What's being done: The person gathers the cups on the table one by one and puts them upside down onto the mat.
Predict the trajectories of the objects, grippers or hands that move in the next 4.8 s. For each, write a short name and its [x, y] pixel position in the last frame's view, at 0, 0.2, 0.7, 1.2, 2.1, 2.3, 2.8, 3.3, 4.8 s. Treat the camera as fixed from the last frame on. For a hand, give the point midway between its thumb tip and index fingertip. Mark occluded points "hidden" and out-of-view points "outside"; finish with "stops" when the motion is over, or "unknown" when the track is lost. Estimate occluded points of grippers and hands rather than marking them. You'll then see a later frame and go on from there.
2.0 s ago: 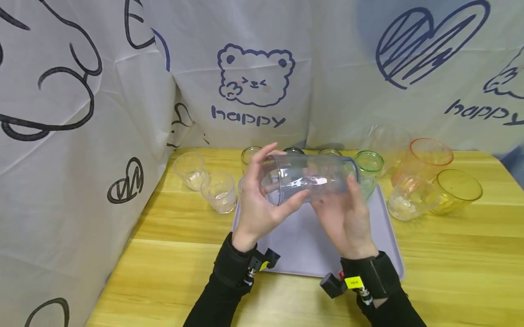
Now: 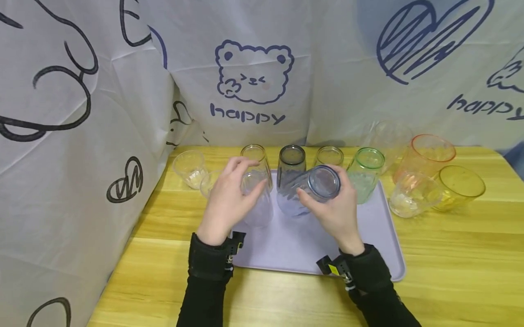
blue translucent tumbler: [309, 190] [303, 194] [292, 199] stops
left hand: [261, 172] [260, 177] [259, 181] [258, 182] [256, 182] [256, 182] [257, 182] [265, 166] [367, 170]
right hand: [306, 179] [298, 182] [286, 187] [285, 189] [290, 192] [290, 192] [290, 187] [305, 175] [400, 151]

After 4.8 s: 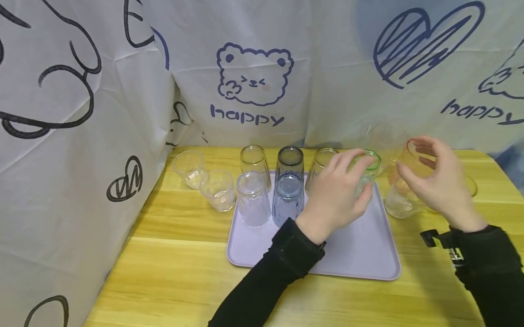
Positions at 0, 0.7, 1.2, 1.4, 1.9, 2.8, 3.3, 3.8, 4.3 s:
pink translucent tumbler: [415, 163] [415, 163] [417, 161] [417, 161] [418, 159] [456, 131] [413, 146] [372, 161] [355, 171]
left hand: [364, 170] [399, 185] [399, 189] [398, 190] [394, 191] [367, 172] [342, 162] [331, 159] [328, 159]
right hand: [396, 152] [413, 144] [406, 150] [404, 151] [405, 151] [450, 121] [426, 143] [384, 160] [360, 164]

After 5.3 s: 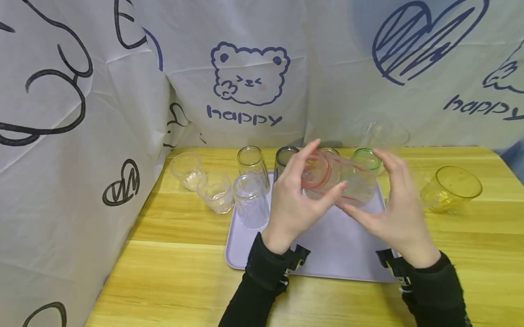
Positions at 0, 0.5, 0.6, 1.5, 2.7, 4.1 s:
pink translucent tumbler: [338, 178] [335, 184] [335, 184] [336, 192] [318, 206] [320, 205]
left hand: [326, 164] [339, 171] [340, 171] [295, 181] unknown
right hand: [351, 176] [336, 182] [336, 182] [326, 190] [313, 204] [321, 202]

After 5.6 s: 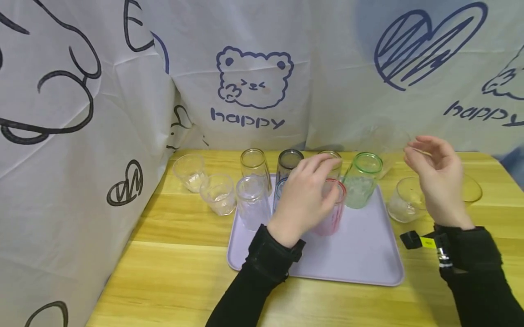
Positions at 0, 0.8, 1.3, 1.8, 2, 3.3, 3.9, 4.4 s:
large tall clear tumbler: [384, 150] [386, 149] [386, 145] [403, 157] [405, 157] [406, 156] [417, 128] [399, 129]
left hand: [331, 170] [361, 168] [363, 171] [364, 173] [366, 173] [361, 172] [354, 151] [330, 143]
right hand: [400, 146] [388, 129] [382, 131] [400, 135] [402, 137] [400, 140] [414, 117] [409, 128]

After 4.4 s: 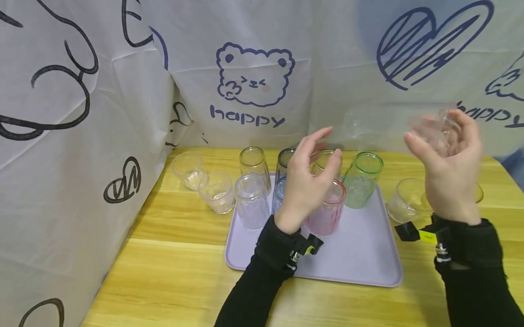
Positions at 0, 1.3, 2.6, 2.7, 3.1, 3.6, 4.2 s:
large tall clear tumbler: [401, 129] [350, 173] [350, 181] [347, 182] [349, 187] [361, 185] [397, 193]
left hand: [331, 142] [305, 153] [337, 170] [340, 172] [352, 178] [346, 175] [324, 185]
right hand: [412, 128] [363, 172] [354, 184] [349, 183] [347, 182] [354, 180] [374, 188]

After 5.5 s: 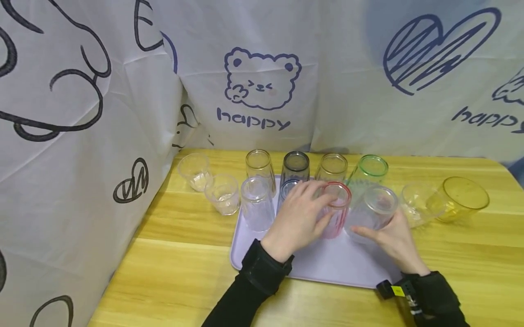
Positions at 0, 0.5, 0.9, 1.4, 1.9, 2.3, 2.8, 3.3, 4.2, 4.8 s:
left hand: [329, 203] [328, 203] [328, 203] [329, 203] [330, 203] [335, 199] [322, 184] [280, 176] [215, 191] [222, 188]
right hand: [356, 207] [366, 204] [367, 201] [365, 200] [366, 200] [380, 191] [393, 193] [371, 201] [253, 228] [237, 231]

